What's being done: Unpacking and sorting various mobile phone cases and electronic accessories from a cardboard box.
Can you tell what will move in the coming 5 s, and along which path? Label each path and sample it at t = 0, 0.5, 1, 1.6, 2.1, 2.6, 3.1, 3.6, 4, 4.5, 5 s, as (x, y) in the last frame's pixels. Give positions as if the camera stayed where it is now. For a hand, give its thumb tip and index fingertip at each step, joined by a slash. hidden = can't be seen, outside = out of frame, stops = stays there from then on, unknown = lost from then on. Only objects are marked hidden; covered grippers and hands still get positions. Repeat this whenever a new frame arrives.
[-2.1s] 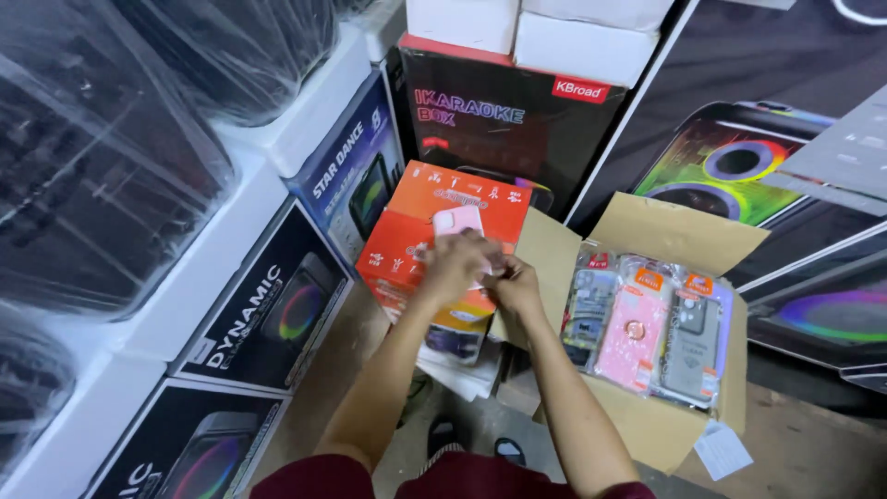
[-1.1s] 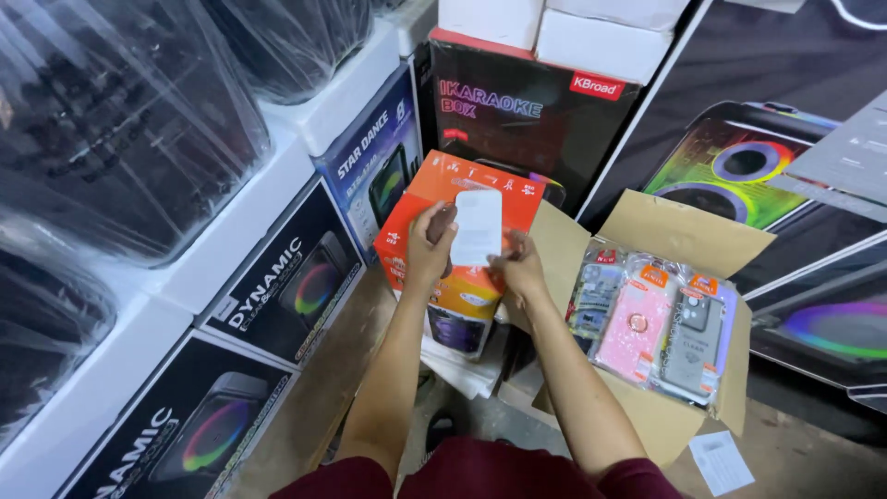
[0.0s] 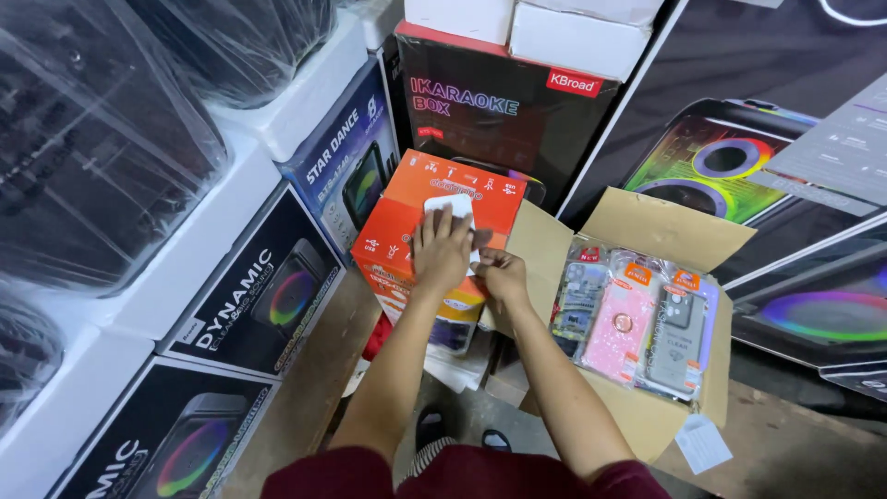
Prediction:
plain pink phone case with logo: (452, 225) (447, 234) (466, 256) (458, 250) (448, 235) (460, 241) (457, 243) (501, 227) (445, 233) (465, 239) (493, 240)
dark brown wiping cloth: (468, 241) (429, 267) (441, 226) (439, 217) (464, 259) (452, 250) (440, 228) (395, 243) (391, 256) (391, 256) (427, 243)
left hand: (469, 235)/(471, 216) (432, 241)/(419, 209) (494, 226)/(501, 212) (460, 210)/(468, 191) (481, 273)/(458, 224) (473, 254)/(442, 220) (463, 221)/(463, 202) (454, 231)/(451, 220) (425, 270)/(410, 239) (445, 270)/(429, 241) (437, 233)/(417, 202)
right hand: (473, 265)/(478, 254) (457, 256)/(459, 237) (464, 283)/(473, 250) (471, 269)/(478, 253) (506, 245)/(472, 262) (464, 281)/(474, 253) (459, 270)/(476, 246) (505, 260)/(529, 230) (458, 274)/(480, 231) (479, 273)/(495, 235) (506, 264)/(525, 236)

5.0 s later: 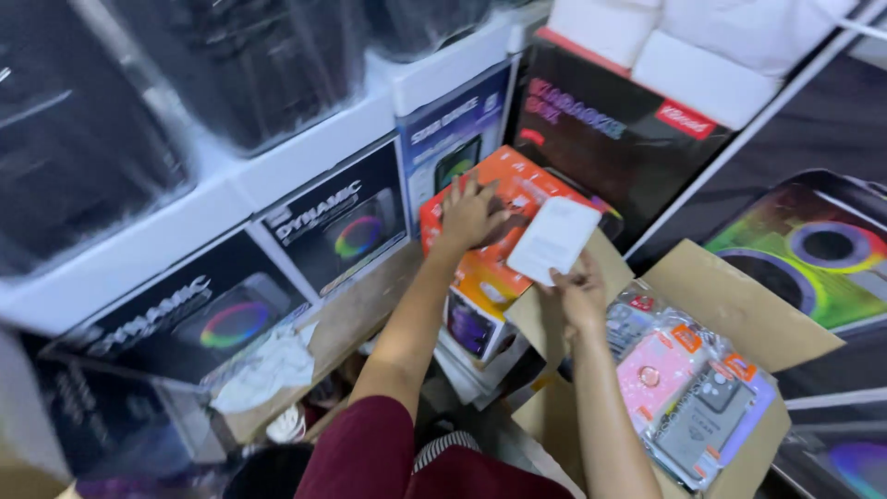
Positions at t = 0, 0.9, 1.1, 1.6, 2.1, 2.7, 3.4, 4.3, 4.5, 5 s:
plain pink phone case with logo: (553, 241) (538, 250) (539, 245) (540, 246) (538, 245) (536, 249) (536, 222) (538, 254) (531, 259) (173, 362)
dark brown wiping cloth: (492, 222) (528, 228) (538, 243) (518, 235) (538, 225) (536, 212) (499, 226) (489, 219) (480, 222) (475, 229)
left hand: (505, 218)/(497, 185) (539, 245)/(569, 232) (541, 267)/(559, 224) (530, 211)/(528, 197) (538, 252)/(546, 237) (570, 224)/(581, 213) (529, 223)/(520, 196) (501, 218)/(500, 201) (488, 231)/(483, 213) (160, 403)/(126, 360)
right hand: (556, 266)/(585, 249) (539, 276)/(555, 263) (543, 277)/(557, 261) (537, 273)/(554, 260) (538, 275)/(555, 261) (539, 274)/(554, 263) (533, 250)/(556, 233) (541, 286)/(574, 273) (527, 295)/(562, 277) (236, 363)/(233, 326)

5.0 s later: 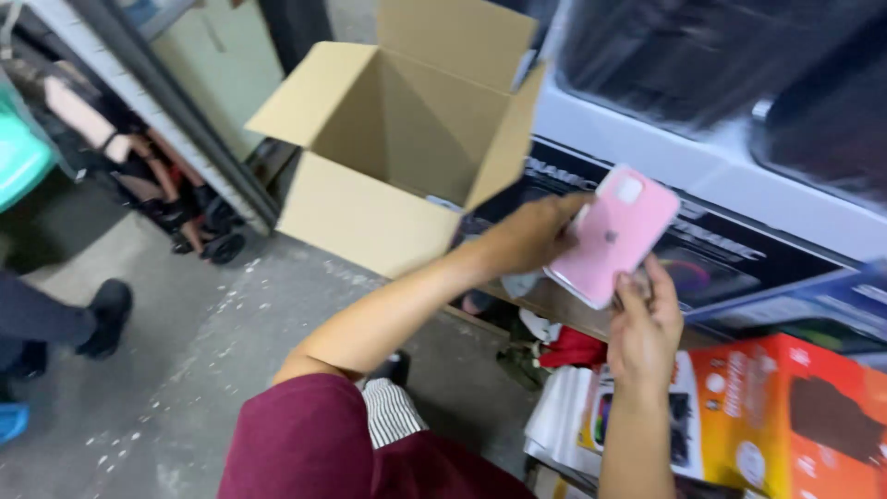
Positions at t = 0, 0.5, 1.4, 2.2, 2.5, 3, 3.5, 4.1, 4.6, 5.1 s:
plain pink phone case with logo: (614, 236) (402, 50) (355, 103) hidden hidden hidden hidden hidden hidden hidden
dark brown wiping cloth: (834, 419) (834, 419) (834, 419) (834, 419) (834, 419) (834, 419) (842, 431) (864, 454) (885, 448) (865, 471)
packaged pink glitter case with ring: outside outside outside outside outside outside (818, 474) (805, 476) (880, 466) (793, 463)
left hand: (572, 243)/(594, 202) (366, 62)/(381, 15) (431, 123)/(425, 122) outside outside outside (835, 453)/(844, 447) (861, 493)/outside outside outside
right hand: (626, 278)/(651, 256) (415, 94)/(445, 66) (409, 57)/(446, 30) outside outside outside outside outside (859, 496)/(867, 477) (764, 487)/outside

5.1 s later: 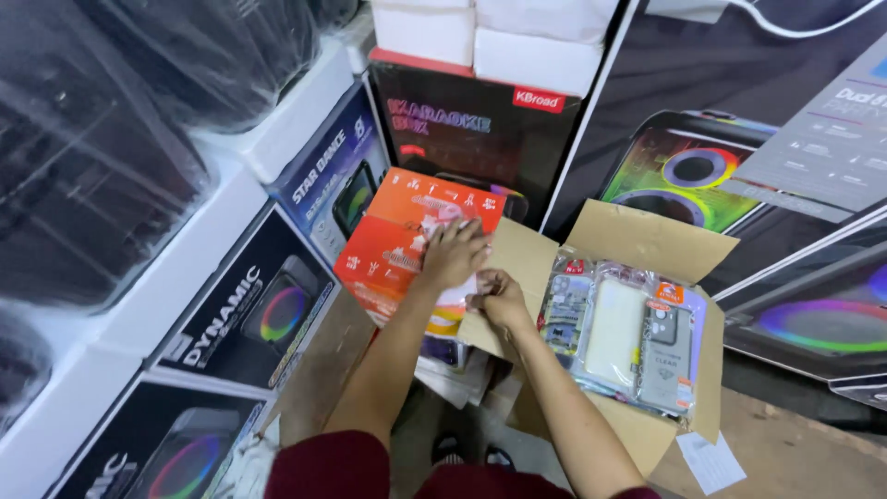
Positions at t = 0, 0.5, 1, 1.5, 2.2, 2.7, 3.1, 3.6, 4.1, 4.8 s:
dark brown wiping cloth: (446, 249) (437, 254) (427, 260) (415, 267) (442, 236) (433, 250) (425, 263) (413, 282) (441, 230) (440, 266)
packaged pink glitter case with ring: (456, 261) (456, 250) (452, 254) (449, 256) (464, 270) (461, 266) (455, 256) (440, 250) (461, 265) (447, 247)
left hand: (485, 252)/(491, 239) (489, 253)/(492, 235) (471, 268)/(468, 246) (431, 277)/(417, 253) (485, 232)/(488, 225) (488, 227)/(497, 216) (475, 276)/(470, 256) (429, 267)/(413, 246) (483, 225)/(489, 214) (479, 281)/(438, 241)
right hand: (469, 302)/(477, 277) (471, 301)/(474, 276) (475, 297)/(483, 277) (455, 288)/(455, 268) (466, 299)/(479, 280) (468, 292)/(476, 275) (472, 292)/(477, 272) (456, 297)/(470, 268) (467, 302)/(486, 280) (480, 280)/(462, 292)

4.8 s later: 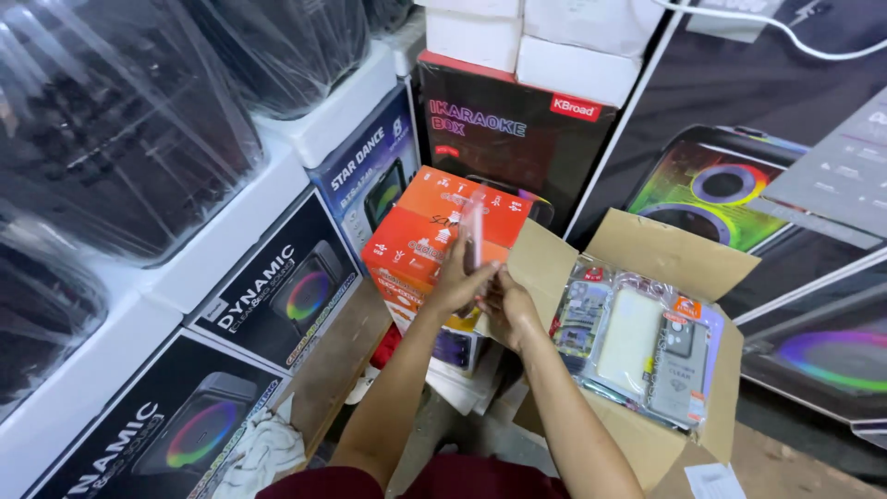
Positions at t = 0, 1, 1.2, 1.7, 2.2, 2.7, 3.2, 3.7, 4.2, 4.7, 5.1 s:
dark brown wiping cloth: (464, 252) (448, 221) (450, 271) (454, 248) (419, 225) (429, 237) stops
packaged pink glitter case with ring: (474, 233) (476, 259) (476, 257) (483, 268) (526, 247) (370, 298) outside outside outside outside hidden
left hand: (502, 267)/(465, 228) (487, 206)/(484, 196) (502, 262)/(503, 244) (496, 243)/(502, 224) (462, 215)/(454, 187) (331, 370)/(322, 328) outside outside outside outside outside/(274, 453)
right hand: (503, 267)/(484, 279) (484, 288)/(497, 274) (489, 294)/(496, 274) (491, 291)/(502, 277) (525, 290)/(548, 278) (388, 408)/(397, 366) outside outside outside outside (479, 373)/(480, 332)

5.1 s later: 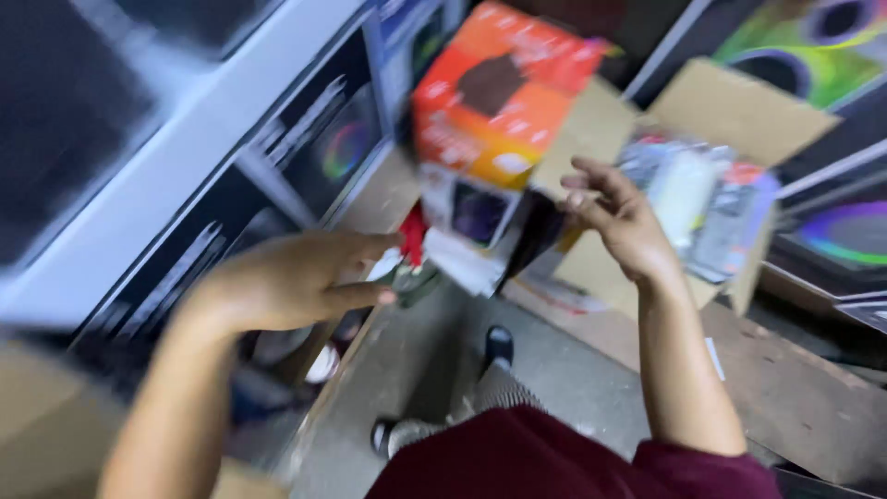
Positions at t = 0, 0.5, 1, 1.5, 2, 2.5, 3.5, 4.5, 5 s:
dark brown wiping cloth: (491, 85) (491, 85) (491, 85) (486, 97) (548, 79) (531, 106) (513, 71) (551, 100) (508, 108)
packaged gray clear phone case: (723, 222) (723, 222) (706, 151) (537, 114) (544, 120) (541, 96) (530, 112) (545, 87) (540, 88)
left hand: (383, 300)/(389, 254) (694, 239)/(688, 212) (677, 181)/(668, 147) (505, 106)/(510, 87) (585, 84)/(590, 78) (565, 106)/(566, 82) (540, 67)/(543, 54) (572, 112)/(558, 80) (532, 101)/(506, 79)
right hand: (579, 201)/(577, 165) (723, 260)/(747, 254) (704, 199)/(726, 182) (549, 140)/(564, 123) (554, 143)/(564, 135) (559, 130)/(562, 129) (550, 147)/(571, 135) (586, 105)/(551, 123) (549, 136)/(562, 125)

